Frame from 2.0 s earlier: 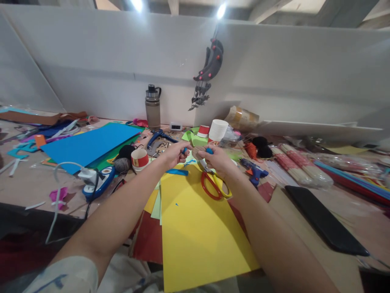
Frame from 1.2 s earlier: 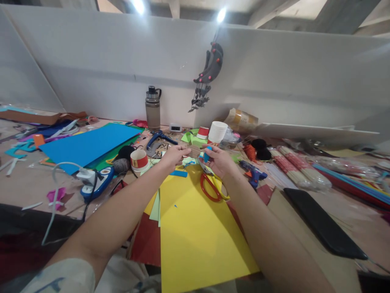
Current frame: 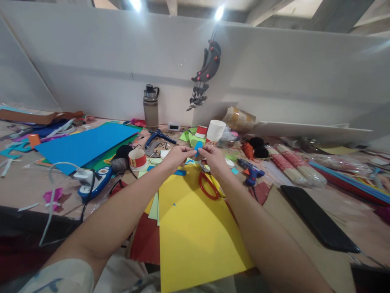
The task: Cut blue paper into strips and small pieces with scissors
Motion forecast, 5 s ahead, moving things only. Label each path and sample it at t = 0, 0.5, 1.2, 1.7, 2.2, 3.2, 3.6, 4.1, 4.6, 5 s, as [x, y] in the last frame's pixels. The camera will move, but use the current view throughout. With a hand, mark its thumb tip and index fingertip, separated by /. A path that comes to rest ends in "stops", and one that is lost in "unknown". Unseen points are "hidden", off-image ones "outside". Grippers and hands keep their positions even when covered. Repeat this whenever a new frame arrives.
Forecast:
small blue paper cutout: [198, 149] [198, 149] [197, 149] [197, 148] [199, 148] [201, 148] [199, 148] [181, 136] [182, 142] [186, 143]
left hand: [199, 149]/[193, 154] [197, 148]/[192, 153] [196, 150]/[194, 152] [197, 149]/[195, 151] [191, 149]/[192, 148] [200, 158]/[197, 157] [202, 154]/[199, 156] [183, 141]/[180, 143] [184, 147]/[178, 148] [187, 147]/[181, 150]

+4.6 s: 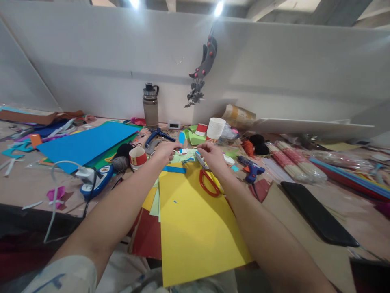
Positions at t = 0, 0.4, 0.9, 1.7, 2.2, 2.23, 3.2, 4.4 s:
small blue paper cutout: [182, 140] [186, 140] [182, 135] [186, 139] [185, 139] [184, 139] [176, 130] [194, 162]
white paper cup bottom: hidden hidden hidden hidden hidden hidden [186, 142] [200, 136]
left hand: [184, 145]/[178, 146] [186, 145]/[181, 148] [183, 141]/[178, 144] [185, 144]/[179, 146] [183, 144]/[179, 146] [183, 144]/[179, 146] [178, 136]/[173, 139] [191, 167]/[187, 166]
right hand: [198, 148]/[197, 148] [197, 148]/[197, 149] [197, 146]/[197, 148] [197, 148]/[196, 148] [197, 148]/[196, 148] [197, 148]/[195, 148] [191, 147]/[187, 150] [208, 145]/[199, 144]

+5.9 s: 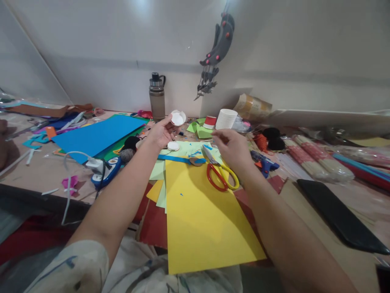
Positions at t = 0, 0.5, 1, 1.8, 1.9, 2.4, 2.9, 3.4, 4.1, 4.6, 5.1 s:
white paper cup bottom: [178, 118] [181, 124] [179, 123] [181, 127] [182, 127] [185, 129] [186, 130] [184, 132] stops
red and yellow scissors: [217, 169] [214, 167] [213, 165] [211, 162] [212, 162] [212, 162] [211, 163] [209, 164] [209, 165] stops
left hand: [173, 114]/[177, 115] [177, 119]/[183, 118] [185, 120]/[182, 120] [185, 129]/[182, 128] [186, 129]/[184, 129] [186, 132]/[185, 132] [186, 132]/[185, 135] [185, 134]/[184, 136] stops
right hand: [214, 138]/[210, 137] [216, 172]/[219, 166] unknown

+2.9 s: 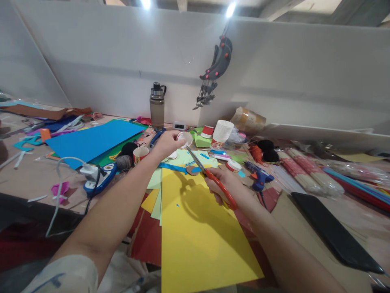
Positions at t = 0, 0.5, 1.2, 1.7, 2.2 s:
right hand: [206, 185]/[205, 183] [203, 184]/[199, 182] [202, 185]/[196, 180] [202, 185]/[196, 180] [205, 183]/[199, 179]

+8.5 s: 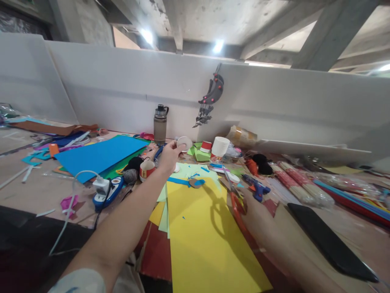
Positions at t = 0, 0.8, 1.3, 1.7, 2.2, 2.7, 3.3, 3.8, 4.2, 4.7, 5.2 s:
white paper cup bottom: [184, 144] [184, 146] [187, 148] [187, 148] [188, 148] [189, 150] [179, 145] [183, 147] [184, 149] [185, 152] [186, 153]
red and yellow scissors: [233, 193] [205, 180] [205, 181] [205, 181] [205, 182] [205, 182] [206, 174] stops
left hand: [188, 145]/[183, 145] [184, 149]/[184, 148] [186, 150]/[186, 150] [186, 150]/[186, 149] [188, 150]/[187, 149] [188, 153]/[188, 151] [182, 148]/[181, 145] [189, 150]/[184, 145] stops
right hand: [234, 203]/[232, 186] [201, 184]/[198, 180] [202, 184]/[198, 181] [202, 184]/[198, 182] [204, 186]/[197, 181] [205, 188]/[198, 183] [207, 181]/[206, 171] [206, 181]/[207, 171] [207, 181]/[207, 171] [209, 179]/[209, 169] [210, 179]/[209, 169]

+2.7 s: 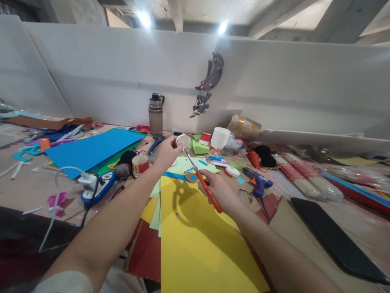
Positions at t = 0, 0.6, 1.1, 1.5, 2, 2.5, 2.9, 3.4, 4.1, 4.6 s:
white paper cup bottom: [183, 142] [172, 137] [177, 140] [178, 141] [179, 145] [180, 146] [180, 147] [180, 148] stops
red and yellow scissors: [201, 177] [202, 169] stops
left hand: [183, 146]/[183, 144] [176, 140]/[176, 138] [183, 143]/[178, 137] [184, 144]/[178, 139] [185, 143]/[181, 141] [186, 145]/[182, 141] [186, 142]/[184, 139] [186, 141]/[184, 142] stops
right hand: [201, 183]/[194, 178] [203, 176]/[202, 166] [202, 176]/[203, 165] [203, 176]/[203, 166] [206, 174]/[206, 163] [206, 174]/[205, 163] [207, 176]/[205, 163] [206, 176]/[205, 164] [208, 178]/[204, 166] [210, 179]/[205, 166]

